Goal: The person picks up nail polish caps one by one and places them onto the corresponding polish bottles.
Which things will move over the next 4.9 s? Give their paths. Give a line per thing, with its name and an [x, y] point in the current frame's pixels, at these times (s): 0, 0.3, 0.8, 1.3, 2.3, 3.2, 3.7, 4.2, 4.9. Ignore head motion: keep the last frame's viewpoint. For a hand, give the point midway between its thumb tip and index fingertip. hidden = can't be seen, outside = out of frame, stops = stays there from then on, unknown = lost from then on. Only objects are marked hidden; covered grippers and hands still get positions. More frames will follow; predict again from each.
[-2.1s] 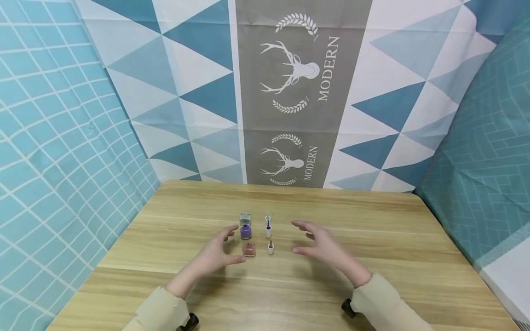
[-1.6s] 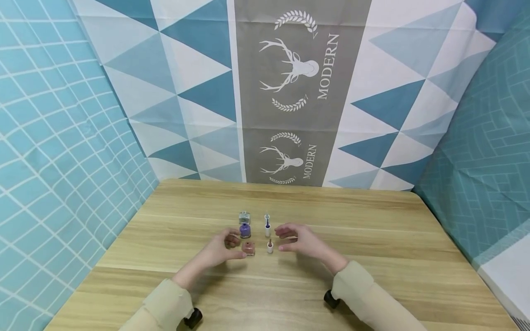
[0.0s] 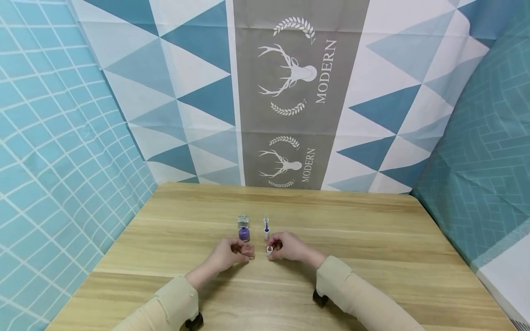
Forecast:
pink nail polish bottle: [248, 252] [249, 251] [250, 247] [254, 242] [265, 225] [281, 226] [291, 226] [292, 227] [294, 235]
white cap with pink brush: [270, 250] [272, 249] [282, 246] [299, 234] [326, 205] [327, 202] [323, 206] [320, 211] [318, 217]
left hand: [243, 258] [243, 257] [245, 254] [248, 248] [260, 230] [276, 229] [286, 229] [287, 231] [290, 238]
right hand: [264, 257] [266, 256] [277, 252] [294, 242] [322, 211] [324, 206] [322, 210] [319, 215] [316, 221]

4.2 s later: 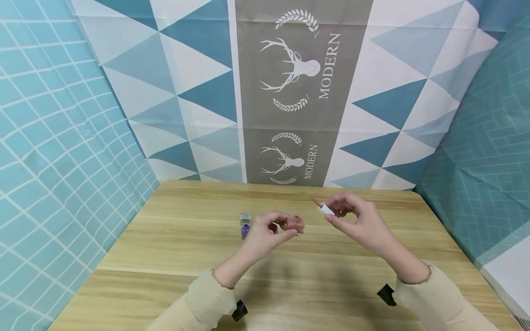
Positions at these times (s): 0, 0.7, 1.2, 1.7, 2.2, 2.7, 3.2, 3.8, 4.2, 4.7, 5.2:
pink nail polish bottle: [296, 225] [297, 233] [299, 236] [301, 238] [302, 238] [304, 239] [304, 240] stops
white cap with pink brush: [325, 210] [322, 216] [321, 218] [322, 221] [322, 222] [322, 222] [320, 223] [318, 225] [316, 225] stops
left hand: [291, 229] [294, 236] [296, 238] [298, 240] [298, 241] [300, 241] [301, 243] stops
right hand: [323, 213] [320, 219] [320, 220] [319, 223] [319, 223] [318, 223] [316, 225] [313, 227] [310, 227] stops

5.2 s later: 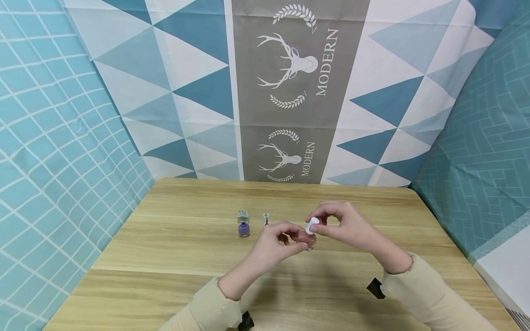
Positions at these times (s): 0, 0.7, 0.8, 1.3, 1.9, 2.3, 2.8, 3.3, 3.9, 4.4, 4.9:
right hand: [306, 228] [306, 229] [307, 229] [308, 228] [305, 214] [304, 221] [302, 222] [304, 224] [304, 227] [300, 216] [301, 219]

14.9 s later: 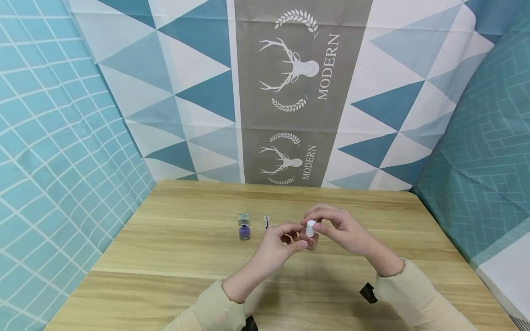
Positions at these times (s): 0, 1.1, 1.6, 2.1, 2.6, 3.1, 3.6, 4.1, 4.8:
pink nail polish bottle: [309, 240] [308, 234] [307, 233] [317, 223] [336, 208] [346, 201] [345, 201] [344, 205] [347, 215]
white cap with pink brush: [311, 228] [310, 222] [309, 223] [322, 212] [341, 197] [351, 191] [350, 192] [349, 197] [349, 207]
left hand: [305, 239] [306, 234] [305, 234] [303, 226] [279, 224] [248, 220] [234, 220] [236, 227] [239, 235]
right hand: [304, 227] [304, 223] [302, 222] [315, 211] [337, 195] [347, 189] [346, 190] [344, 194] [346, 205]

